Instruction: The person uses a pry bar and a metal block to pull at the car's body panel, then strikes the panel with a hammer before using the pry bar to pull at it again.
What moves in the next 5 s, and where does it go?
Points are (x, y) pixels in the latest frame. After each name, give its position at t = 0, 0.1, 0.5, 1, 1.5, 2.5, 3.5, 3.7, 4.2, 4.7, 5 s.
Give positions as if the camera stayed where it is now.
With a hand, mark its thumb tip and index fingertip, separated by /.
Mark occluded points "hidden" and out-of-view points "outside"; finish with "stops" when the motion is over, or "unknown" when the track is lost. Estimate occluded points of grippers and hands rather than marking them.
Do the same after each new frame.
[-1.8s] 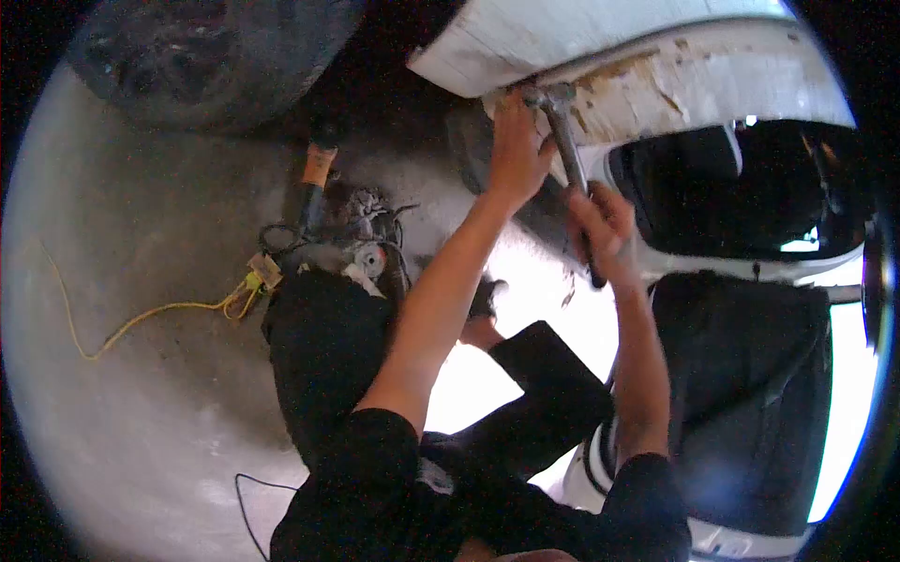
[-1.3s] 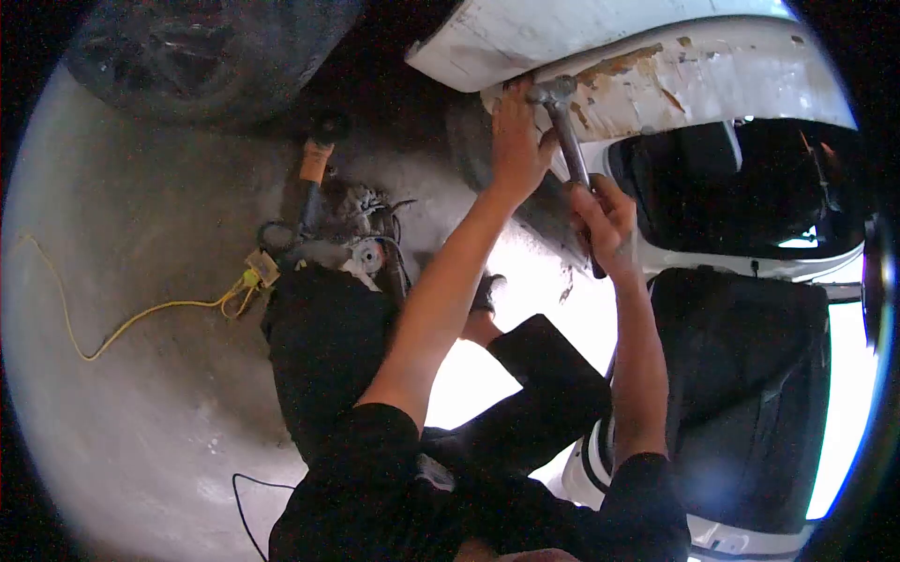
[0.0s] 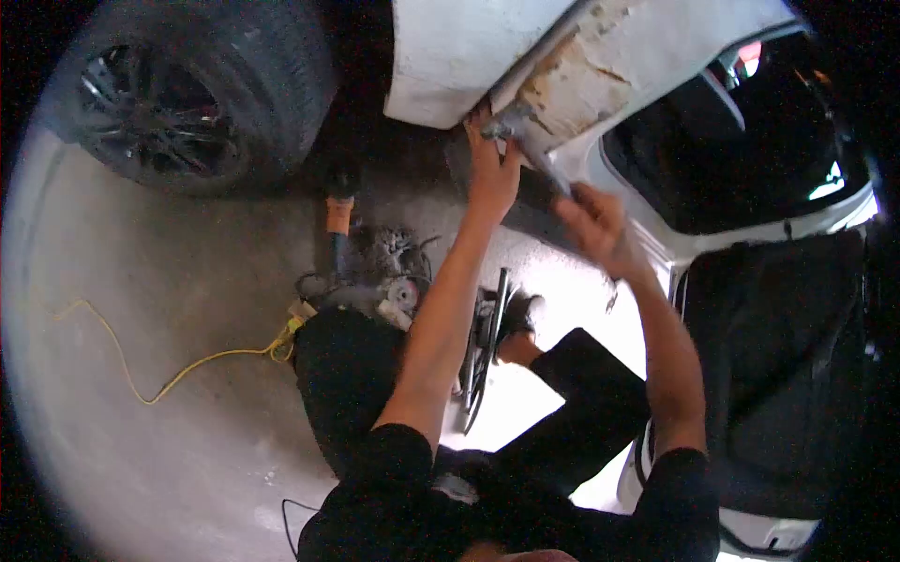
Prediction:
metal hammer: (541, 163) (505, 209) (524, 173) (518, 165) (365, 206) (513, 132) (575, 122) (597, 118) (582, 129) (609, 123) (631, 130)
left hand: (518, 133)/(489, 106) (519, 130)/(494, 104) (522, 136)/(516, 131) (534, 123)/(510, 93) (533, 124)/(499, 84) (521, 121)/(494, 84) (531, 129)/(504, 90) stops
right hand: (555, 215)/(562, 216) (543, 237)/(549, 232) (558, 196)/(560, 207) (536, 222)/(542, 217) (417, 294)/(428, 267) (494, 190)/(498, 189) (602, 169)/(591, 185) (608, 173)/(597, 182) (613, 157)/(600, 173) (646, 169)/(628, 174) (660, 178)/(642, 186)

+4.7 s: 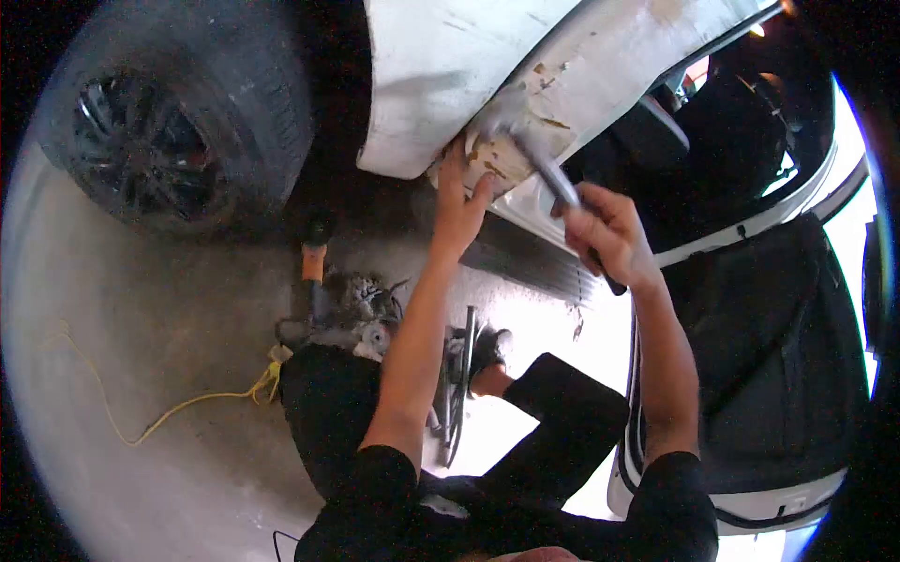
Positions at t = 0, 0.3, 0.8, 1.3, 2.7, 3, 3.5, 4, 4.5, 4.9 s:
metal hammer: (546, 166) (564, 169) (553, 140) (586, 128) (540, 340) (538, 342) (528, 347) (517, 359) (503, 363) (513, 339)
small metal block: hidden hidden hidden hidden (498, 129) (496, 139) (490, 143) (497, 143) (483, 147) (478, 163)
left hand: (489, 175)/(459, 139) (490, 174)/(458, 141) (488, 175)/(458, 142) (504, 174)/(468, 136) (506, 143)/(495, 109) (512, 148)/(509, 118) (506, 156)/(504, 115) (507, 154)/(501, 112) (496, 157)/(494, 125) (486, 178)/(487, 149)
right hand: (577, 200)/(565, 206) (590, 205)/(578, 214) (561, 177)/(553, 191) (595, 167)/(583, 183) (546, 361)/(546, 362) (544, 365)/(545, 364) (538, 371)/(537, 372) (529, 381)/(531, 379) (517, 383)/(522, 380) (520, 364)/(520, 366)

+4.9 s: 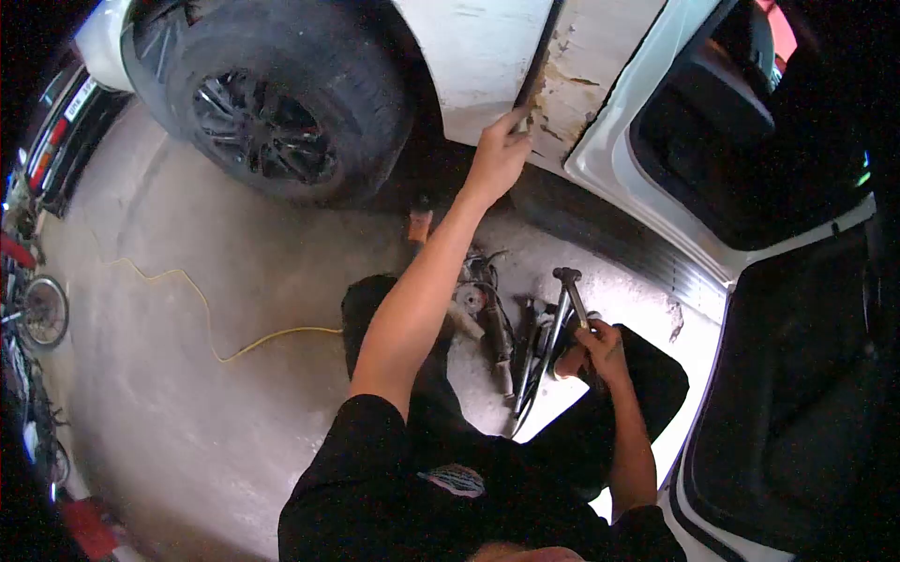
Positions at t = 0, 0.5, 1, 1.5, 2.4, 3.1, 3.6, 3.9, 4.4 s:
metal hammer: (578, 303) (649, 321) (710, 353) (699, 328) (664, 331) hidden hidden hidden hidden
long steel pry bar: (546, 351) (546, 351) (546, 351) (562, 337) (489, 295) (400, 288) (409, 248) (462, 178) (575, 144)
small metal block: (523, 124) (544, 206) hidden hidden hidden hidden hidden hidden hidden
left hand: (530, 136)/(532, 112) (549, 209)/(547, 204) (516, 334)/(514, 331) (560, 354)/(563, 349) (491, 296)/(479, 280) (300, 494)/(300, 399) (322, 438)/(318, 374) (439, 294)/(398, 302) (657, 205)/(592, 246)
right hand: (579, 329)/(583, 334) (637, 347)/(637, 345) (692, 372)/(691, 366) (684, 351)/(688, 344) (664, 352)/(661, 364) unknown

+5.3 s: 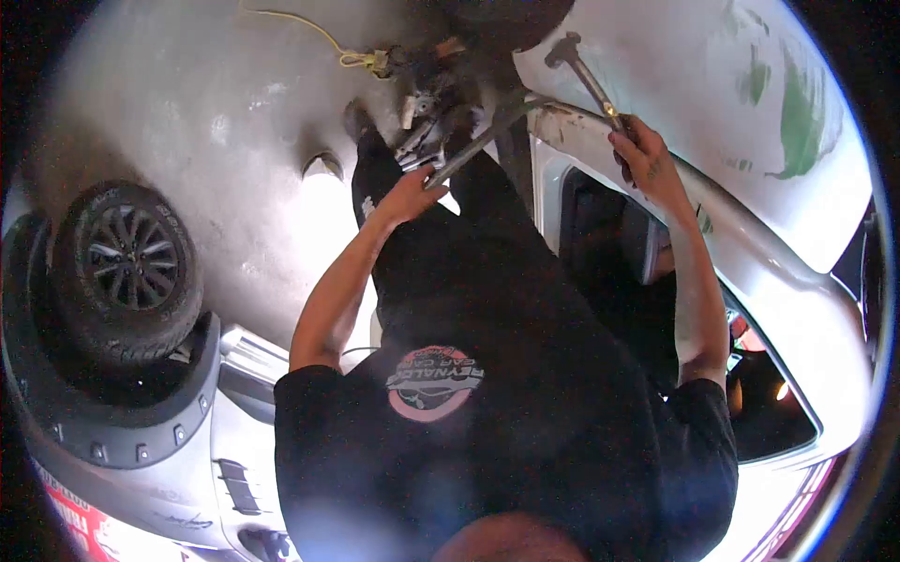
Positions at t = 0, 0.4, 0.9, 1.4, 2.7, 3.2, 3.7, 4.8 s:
metal hammer: (593, 87) (579, 85) (543, 78) (527, 76) (514, 29) (546, 103) outside (546, 100)
left hand: (445, 186)/(435, 172) (447, 195)/(446, 177) (452, 208)/(450, 188) (446, 205)/(443, 189) stops
right hand: (614, 133)/(611, 123) (598, 117)/(599, 105) (564, 80)/(558, 67) (558, 77)/(549, 63) (549, 59)/(538, 38) (570, 97)/(559, 80) outside (571, 98)/(556, 80)

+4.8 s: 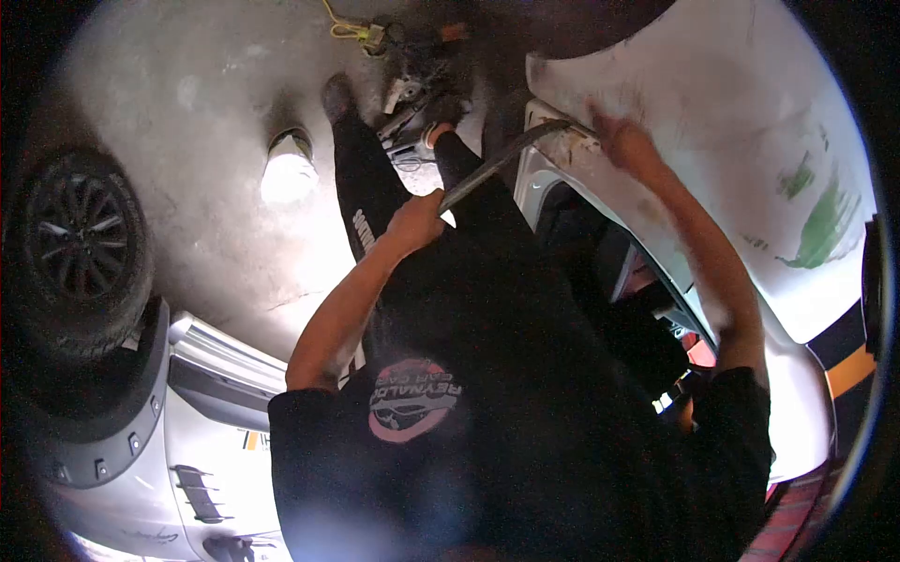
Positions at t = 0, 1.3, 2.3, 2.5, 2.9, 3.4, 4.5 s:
metal hammer: (574, 122) (586, 29) (583, 39) (572, 83) (567, 116) (563, 91) (583, 111)
long steel pry bar: (485, 169) (481, 175) (483, 172) (491, 182) (492, 190) stops
left hand: (437, 217)/(441, 197) (437, 222)/(436, 207) (434, 220)/(437, 203) (440, 229)/(443, 212) (442, 229)/(444, 208) (446, 245)/(448, 224) (447, 244)/(447, 226)
right hand: (601, 126)/(589, 103) (585, 90)/(580, 56) (603, 88)/(599, 57) (611, 112)/(598, 83) (606, 142)/(591, 113) (607, 131)/(595, 96) (605, 167)/(604, 132)

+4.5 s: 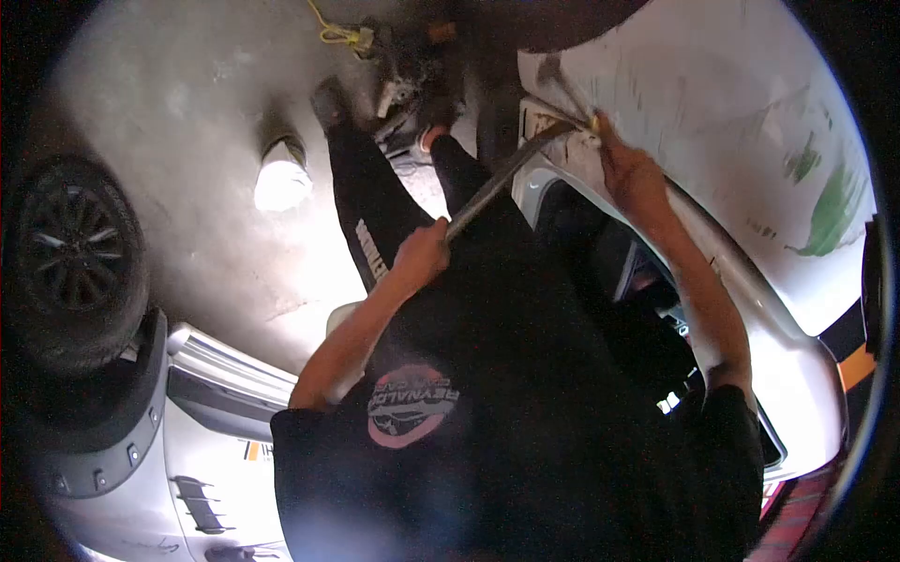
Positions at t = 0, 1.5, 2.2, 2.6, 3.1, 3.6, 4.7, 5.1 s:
metal hammer: (577, 101) (495, 261) (535, 248) (518, 269) (489, 258) (500, 292) (502, 447) (449, 427)
long steel pry bar: (487, 192) (484, 276) (521, 248) (493, 281) (463, 223) (510, 267) (491, 280) (479, 235)
left hand: (442, 245)/(442, 227) (546, 129)/(551, 111) (519, 200)/(525, 179) (476, 255)/(487, 235) (458, 236)/(449, 217) (526, 262)/(511, 269) (502, 287)/(490, 287) (487, 239)/(478, 238)
right hand: (602, 158)/(599, 122) (497, 290)/(498, 286) (532, 279)/(536, 271) (509, 299)/(513, 292) (471, 277)/(473, 272) (505, 294)/(494, 283) (489, 444)/(489, 447) (447, 419)/(445, 422)

